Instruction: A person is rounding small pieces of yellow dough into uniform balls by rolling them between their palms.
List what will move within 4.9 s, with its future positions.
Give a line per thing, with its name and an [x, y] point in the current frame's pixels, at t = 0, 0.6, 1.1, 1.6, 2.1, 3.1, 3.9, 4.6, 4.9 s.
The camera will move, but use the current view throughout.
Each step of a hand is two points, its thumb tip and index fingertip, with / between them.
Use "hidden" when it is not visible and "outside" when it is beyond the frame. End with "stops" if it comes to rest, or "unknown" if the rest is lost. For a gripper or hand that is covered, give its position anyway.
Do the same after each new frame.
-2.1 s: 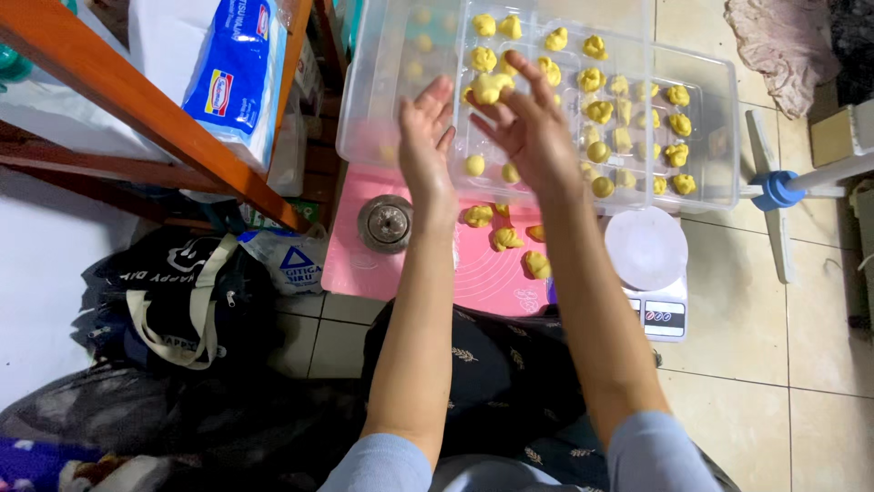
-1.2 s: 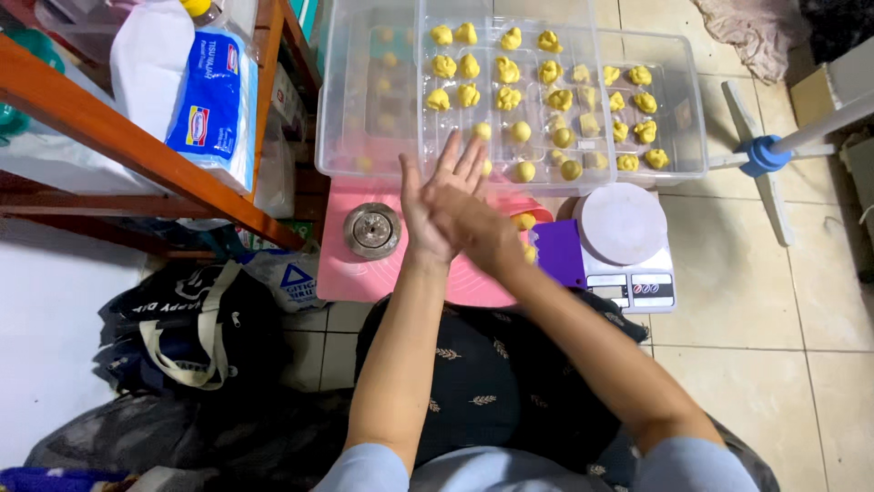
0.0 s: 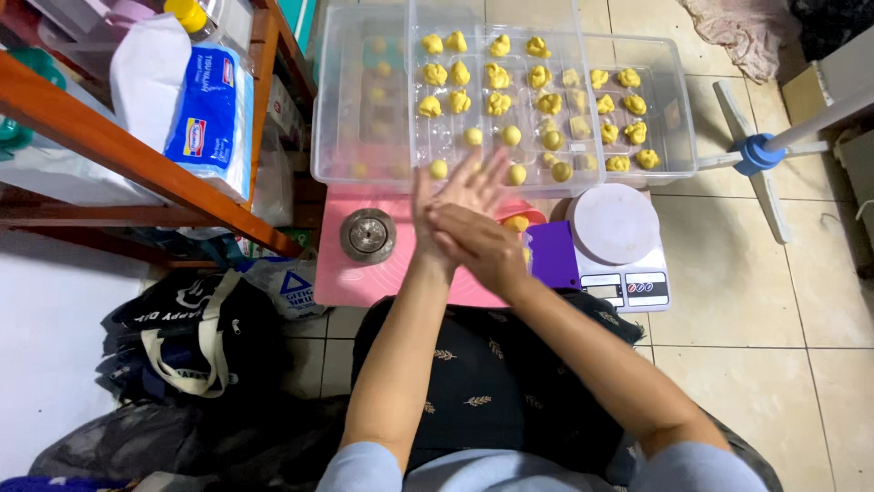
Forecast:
yellow dough ball: hidden hidden hidden [459, 227] [481, 207] [476, 215] [474, 222] [492, 200] [487, 204]
left hand: [422, 162]/[493, 148] [429, 171]/[487, 145] [440, 171]/[466, 195] [414, 162]/[483, 141] [443, 154]/[519, 144] [427, 157]/[489, 144] [425, 164]/[492, 141] [446, 154]/[499, 152] [439, 150]/[503, 143]
right hand: [449, 219]/[453, 209] [439, 240]/[439, 220] [453, 199]/[454, 182] [455, 217]/[468, 188] [447, 210]/[453, 183] [445, 219]/[461, 182] [452, 223]/[465, 188] [456, 210]/[466, 176] [457, 229]/[468, 191]

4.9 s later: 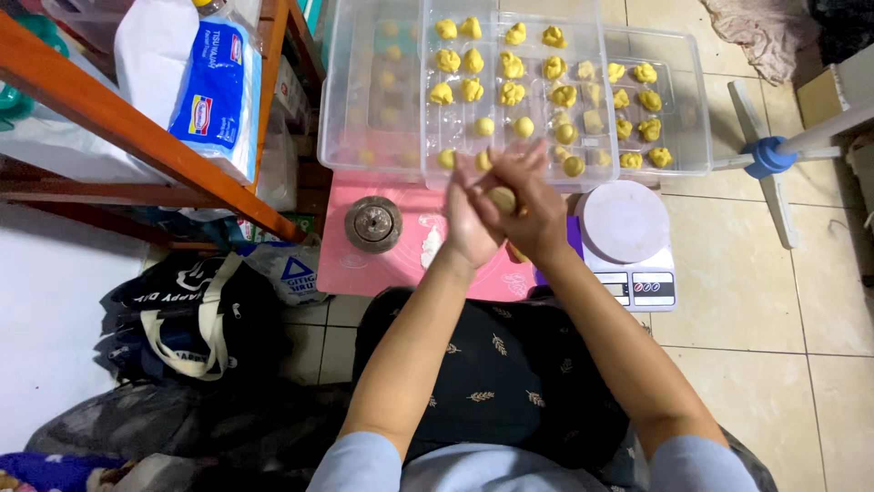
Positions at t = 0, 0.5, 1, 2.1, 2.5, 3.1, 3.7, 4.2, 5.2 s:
yellow dough ball: [501, 200] [484, 227] [506, 199] [488, 217] [486, 228] [486, 221] [494, 210] [501, 203] [505, 192]
left hand: [457, 141]/[522, 137] [454, 149]/[516, 139] [445, 157]/[512, 131] [440, 156]/[509, 130] [449, 155]/[518, 137] stops
right hand: [469, 223]/[482, 185] [458, 204]/[475, 165] [468, 207]/[486, 173] [461, 211]/[473, 181] [467, 216]/[478, 194] [459, 213]/[470, 180] [462, 212]/[473, 182] [468, 205]/[481, 176] [461, 198]/[468, 170]

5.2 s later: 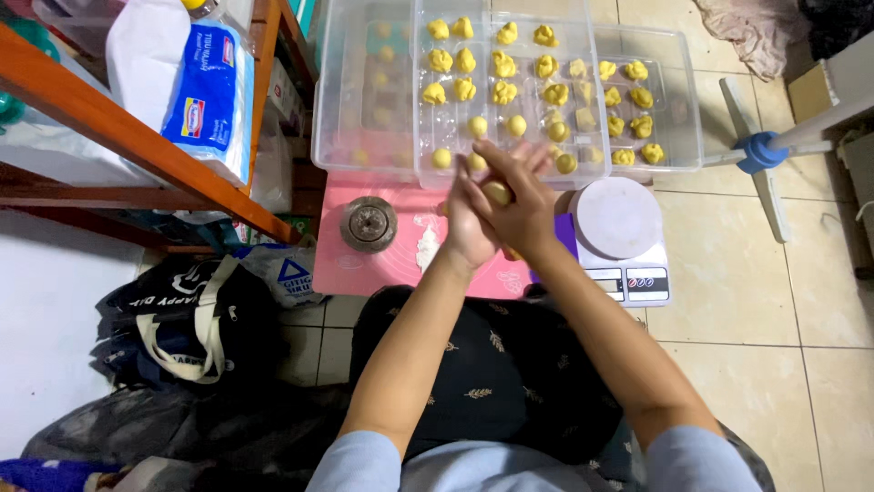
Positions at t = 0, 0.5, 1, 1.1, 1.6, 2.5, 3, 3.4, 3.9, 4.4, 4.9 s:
yellow dough ball: [497, 193] [476, 224] [490, 202] [474, 222] [469, 203] [523, 175] [522, 177] [519, 183] [525, 171] [524, 173] [511, 174]
left hand: [442, 151]/[497, 141] [440, 154]/[505, 128] [456, 150]/[522, 141] [442, 153]/[511, 137] [433, 144]/[500, 119] [495, 147]/[518, 145] [516, 161]/[527, 160] [510, 152]/[526, 158] [515, 167]/[524, 153] [510, 155]/[523, 150] [508, 157]/[519, 148]
right hand: [454, 199]/[461, 172] [455, 218]/[462, 191] [452, 202]/[462, 175] [450, 212]/[460, 184] [544, 156]/[562, 123] [508, 192]/[523, 158] [517, 187]/[526, 162] [526, 182]/[529, 174] [532, 178]/[548, 160] [535, 173]/[539, 168] [534, 173]/[541, 161]

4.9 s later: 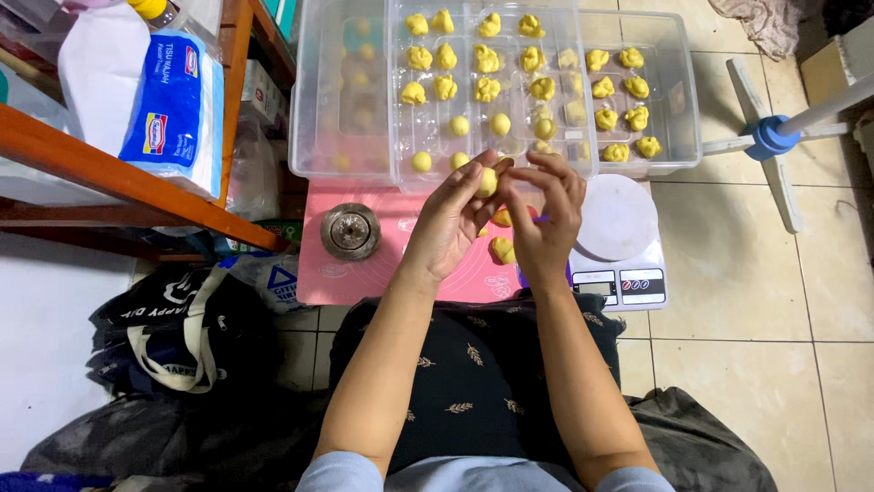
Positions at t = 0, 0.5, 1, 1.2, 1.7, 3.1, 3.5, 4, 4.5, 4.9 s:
yellow dough ball: [485, 182] [494, 170] [502, 166] [502, 162] [398, 239] [378, 173] [406, 129] [433, 156] stops
clear plastic divided tray: [492, 82] [492, 82] [492, 82] [492, 82] [492, 82] [492, 82] [492, 82] [492, 82] [506, 95] [512, 99]
left hand: [479, 166]/[494, 153] [476, 167]/[493, 141] [449, 158]/[492, 145] [464, 173]/[487, 136] [268, 144]/[318, 94] [240, 153]/[283, 104] [262, 146]/[302, 109] [271, 140]/[308, 107] [283, 137]/[318, 107] [294, 132]/[330, 105]
right hand: [506, 183]/[513, 170] [508, 181]/[507, 169] [518, 175]/[521, 153] [522, 174]/[524, 155] [406, 234]/[406, 234] [396, 177]/[391, 170] [417, 127]/[411, 109] [408, 137]/[417, 127] [519, 198]/[516, 197] [510, 206]/[510, 175]

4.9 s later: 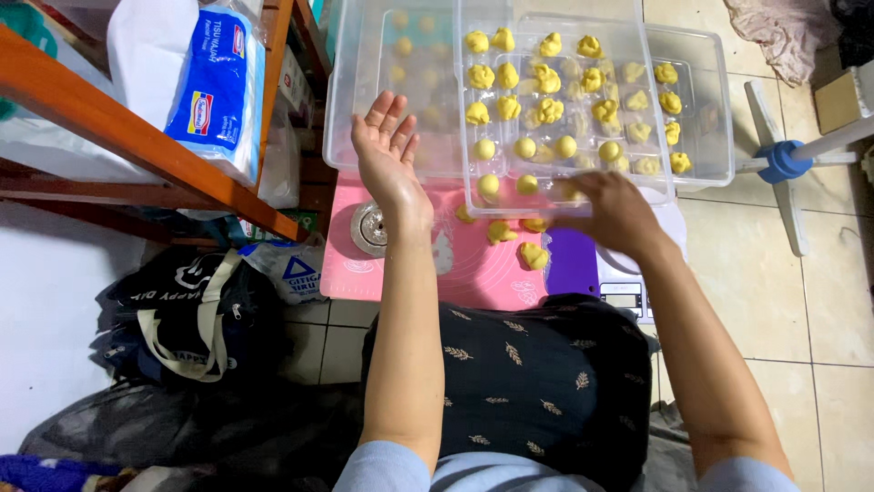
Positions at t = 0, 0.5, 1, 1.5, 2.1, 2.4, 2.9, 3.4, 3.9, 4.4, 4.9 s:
yellow dough ball: [477, 113] [472, 107] [460, 152] hidden hidden hidden hidden hidden hidden hidden hidden
left hand: [354, 120]/[388, 95] [366, 115]/[399, 94] [418, 114]/[456, 79] [485, 155]/[538, 150] [466, 150]/[524, 145] [460, 159]/[521, 141] [452, 165]/[526, 148] [465, 160]/[540, 149] [465, 159]/[534, 142] [461, 153]/[531, 141] [470, 159]/[547, 152]
right hand: [553, 211]/[553, 179] [467, 120]/[461, 108] [487, 153]/[480, 121] [484, 189]/[484, 173] [478, 213]/[483, 187] [480, 190]/[483, 175] [479, 204]/[476, 192] [480, 207]/[482, 189] [473, 218]/[476, 199] [475, 210]/[487, 189] [485, 210]/[495, 182]

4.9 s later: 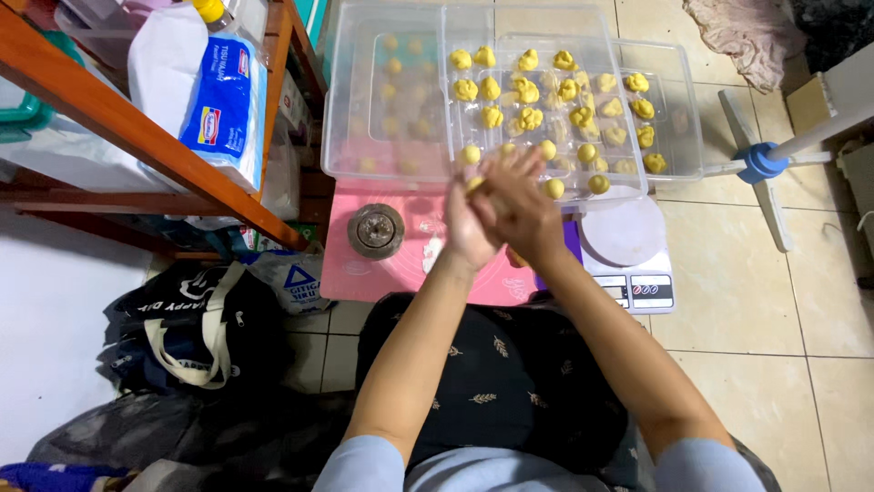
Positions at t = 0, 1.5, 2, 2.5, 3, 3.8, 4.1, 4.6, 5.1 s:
yellow dough ball: hidden [488, 226] [501, 213] [497, 217] [495, 223] [497, 216] [493, 224] [494, 217] [498, 217]
left hand: [453, 156]/[522, 148] [449, 168]/[513, 135] [456, 160]/[527, 138] [445, 165]/[509, 142] [460, 163]/[523, 142] [449, 167]/[508, 145] [445, 167]/[512, 141] [477, 165]/[542, 151] [450, 168]/[512, 144]
right hand: [471, 206]/[479, 179] [464, 222]/[473, 195] [466, 215]/[480, 180] [473, 220]/[488, 184] [462, 222]/[480, 187] [475, 216]/[490, 187] [467, 223]/[484, 189] [461, 232]/[470, 206] [472, 217]/[485, 185]

